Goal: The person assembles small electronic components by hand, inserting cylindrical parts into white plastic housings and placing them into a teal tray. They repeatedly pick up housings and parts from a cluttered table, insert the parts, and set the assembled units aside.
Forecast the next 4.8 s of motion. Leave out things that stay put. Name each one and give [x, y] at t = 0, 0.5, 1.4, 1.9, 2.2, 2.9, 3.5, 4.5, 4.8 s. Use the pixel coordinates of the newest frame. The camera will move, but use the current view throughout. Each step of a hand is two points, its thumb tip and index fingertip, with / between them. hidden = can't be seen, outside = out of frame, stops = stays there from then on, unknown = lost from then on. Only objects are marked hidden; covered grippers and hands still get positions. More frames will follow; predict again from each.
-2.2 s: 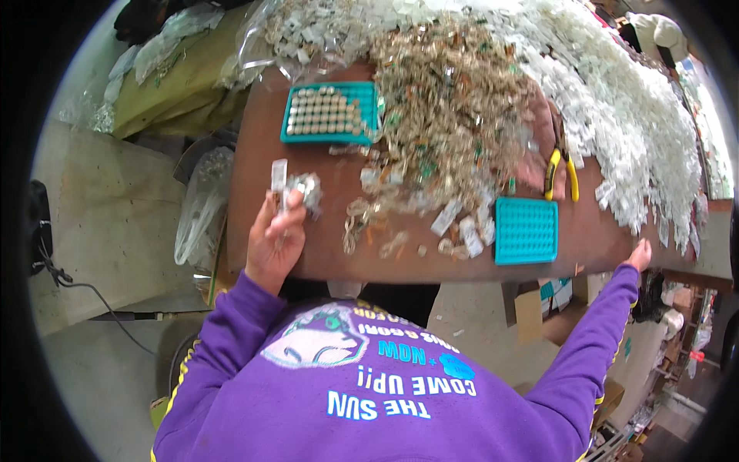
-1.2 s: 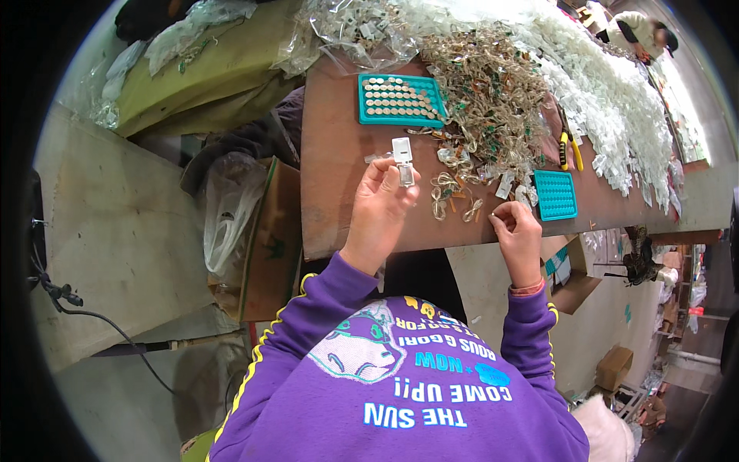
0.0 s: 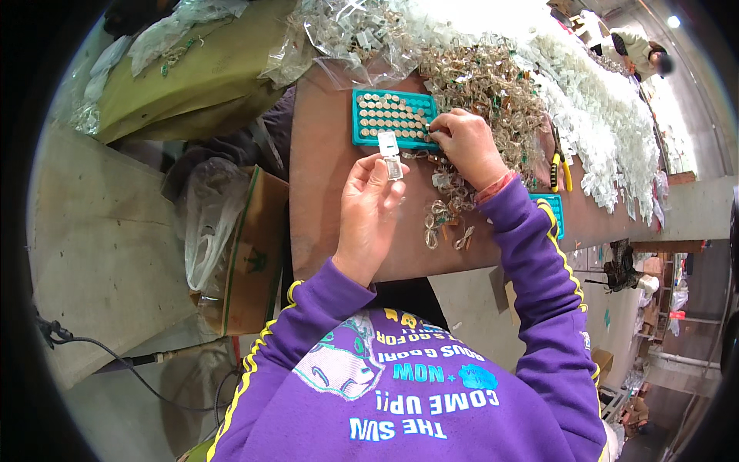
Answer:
white plastic hinged housing: [390, 156] [386, 154] [370, 180] [384, 184] [387, 181] [401, 185] [418, 200] [437, 226] [443, 234]
left hand: [374, 160]/[383, 156] [368, 159]/[379, 157] [353, 188]/[364, 179] [372, 193]/[377, 186] [377, 194]/[379, 188] [387, 196]/[392, 192] [413, 222]/[415, 218] [424, 256]/[422, 244] [420, 251]/[421, 244]
right hand: [434, 133]/[434, 130] [429, 134]/[433, 129] [424, 186]/[424, 180] [412, 197]/[409, 187] [408, 215]/[395, 200] [453, 138]/[447, 125] [473, 147]/[466, 138] [462, 207]/[476, 216] [464, 231]/[470, 229]

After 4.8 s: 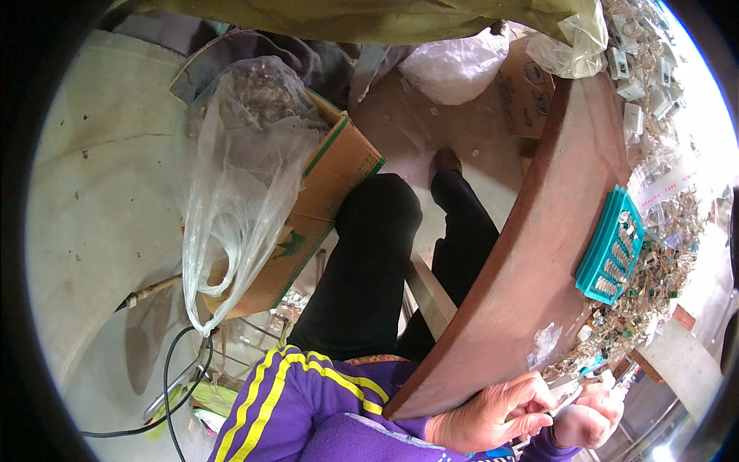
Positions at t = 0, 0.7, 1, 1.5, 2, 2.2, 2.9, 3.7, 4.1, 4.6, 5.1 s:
white plastic hinged housing: [566, 401] [558, 412] [559, 405] [560, 393] [561, 381] [553, 386] [551, 378] [553, 360] [553, 363] [550, 368] [552, 374]
left hand: [547, 420]/[549, 408] [546, 426]/[548, 412] [547, 424]/[547, 411] [553, 403]/[558, 391] [556, 379]/[564, 370] [551, 375]/[564, 363] [545, 376]/[552, 356] [539, 362]/[557, 342] [542, 365]/[557, 345] [545, 368]/[557, 351] [549, 376]/[561, 355]
right hand: [576, 398]/[582, 404] [548, 420]/[555, 415] [551, 418]/[556, 410] [555, 414]/[566, 389] [569, 371]/[576, 365] [548, 389]/[570, 392] [546, 385]/[566, 384] [581, 311]/[583, 299] [576, 301]/[582, 300] [579, 376]/[584, 365] [569, 392]/[582, 393]

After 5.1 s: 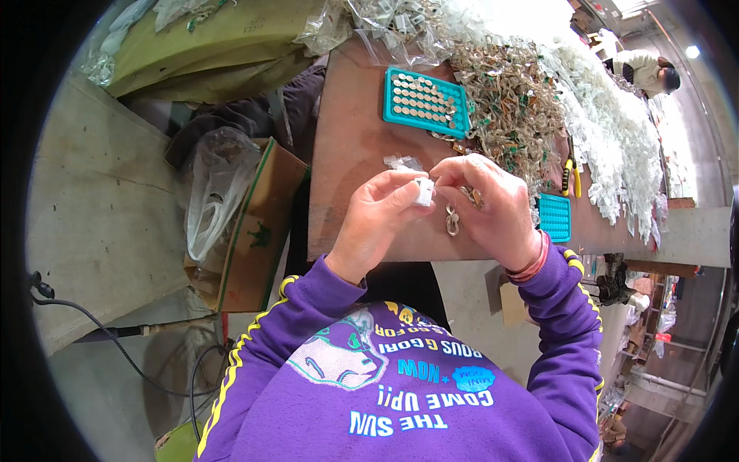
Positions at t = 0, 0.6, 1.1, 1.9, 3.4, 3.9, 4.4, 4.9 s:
coiled LED wire with small circuit board: hidden hidden hidden hidden [473, 172] [474, 209] [471, 237] [475, 277]
left hand: [408, 185]/[421, 176] [412, 181]/[421, 175] [407, 184]/[418, 179] [452, 68]/[470, 34] [452, 203]/[443, 209] [453, 189]/[469, 181] [457, 224]/[458, 215] [458, 256]/[450, 249]
right hand: [444, 192]/[439, 173] [440, 193]/[443, 179] [436, 192]/[439, 187] [485, 232]/[487, 226] [490, 182]/[470, 164] [463, 241]/[445, 242] [483, 244]/[482, 235] [459, 262]/[470, 255]

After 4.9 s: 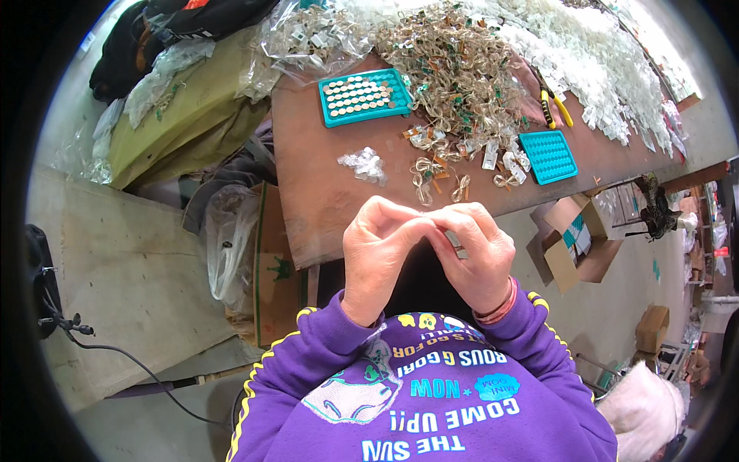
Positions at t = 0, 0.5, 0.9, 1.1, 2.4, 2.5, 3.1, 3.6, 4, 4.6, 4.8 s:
white plastic hinged housing: hidden hidden [405, 118] [416, 132] [405, 150] [393, 153] [410, 200] [385, 195] [376, 196] [342, 111] [341, 112]
coiled LED wire with small circuit board: [451, 239] [458, 239] [454, 236] [461, 234] [426, 173] [424, 183] [409, 278] [411, 251] [396, 259] hidden hidden
left hand: [426, 222]/[415, 218] [399, 140]/[394, 134] [408, 125]/[388, 127] [417, 138]/[400, 134] [401, 164]/[400, 151] [395, 168]/[389, 157] [403, 227]/[396, 205] [386, 210]/[375, 203] [370, 208]/[363, 205] [329, 116]/[336, 113] [329, 115]/[336, 113]
right hand: [431, 229]/[432, 217] [454, 233]/[461, 225] [449, 232]/[456, 226] [455, 230]/[462, 224] [431, 150]/[423, 154] [425, 162]/[418, 165] [415, 227]/[419, 225] [403, 229]/[406, 228] [391, 232]/[392, 234] [402, 88]/[395, 84] [396, 95]/[392, 92]

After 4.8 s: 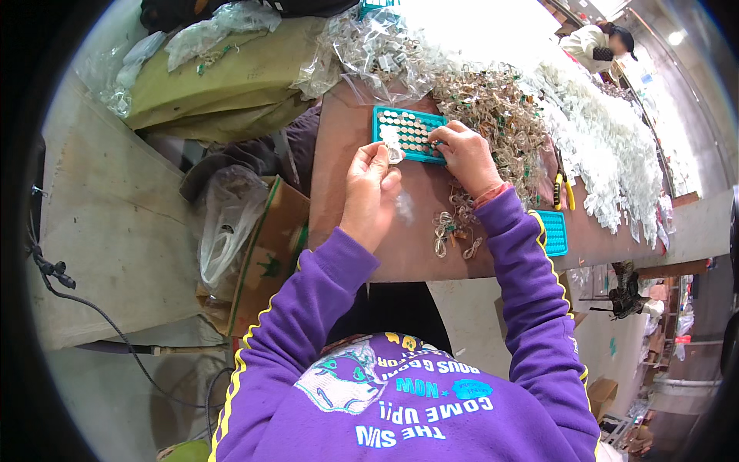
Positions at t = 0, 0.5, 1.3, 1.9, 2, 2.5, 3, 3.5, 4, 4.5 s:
white plastic hinged housing: [391, 144] [400, 141] [414, 147] [413, 153] [407, 149] [406, 148] [416, 151] [409, 149] [422, 164] [416, 162]
left hand: [380, 144]/[385, 143] [387, 145]/[391, 142] [403, 154]/[405, 149] [396, 151]/[402, 151] [393, 150]/[398, 150] [393, 149]/[396, 149] [409, 156]/[409, 151] [395, 154]/[398, 149] [405, 158]/[419, 150] [402, 156]/[415, 150]
right hand: [438, 143]/[435, 139] [439, 128]/[437, 124] [422, 162]/[419, 152] [424, 165]/[417, 148] [437, 149]/[433, 131] [442, 144]/[442, 143] [427, 158]/[429, 150] [419, 171]/[413, 152] [425, 152]/[426, 146] [419, 172]/[418, 149]

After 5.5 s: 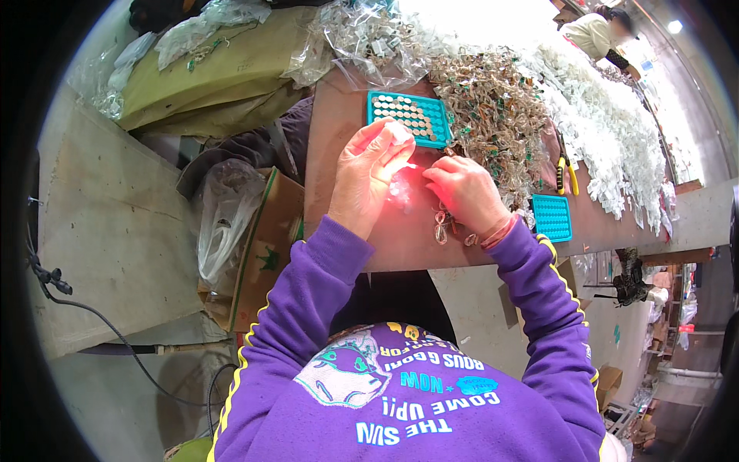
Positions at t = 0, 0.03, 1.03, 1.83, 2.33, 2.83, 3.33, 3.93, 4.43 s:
white plastic hinged housing: [398, 133] [399, 133] [396, 134] [422, 152] [427, 158] [424, 153] [422, 155] [438, 161] hidden
left hand: [378, 131]/[387, 120] [380, 132]/[388, 121] [377, 131]/[386, 123] [409, 143]/[423, 134] [414, 149]/[425, 141] [414, 148]/[425, 139] [413, 145]/[423, 140] [433, 171]/[439, 160] [419, 120]/[421, 101]
right hand: [432, 186]/[431, 180] [433, 187]/[432, 181] [437, 184]/[433, 177] [440, 155]/[434, 144] [444, 160]/[430, 138] [440, 158]/[443, 141] [434, 154]/[438, 150] [461, 168]/[464, 157] [531, 225]/[529, 221]

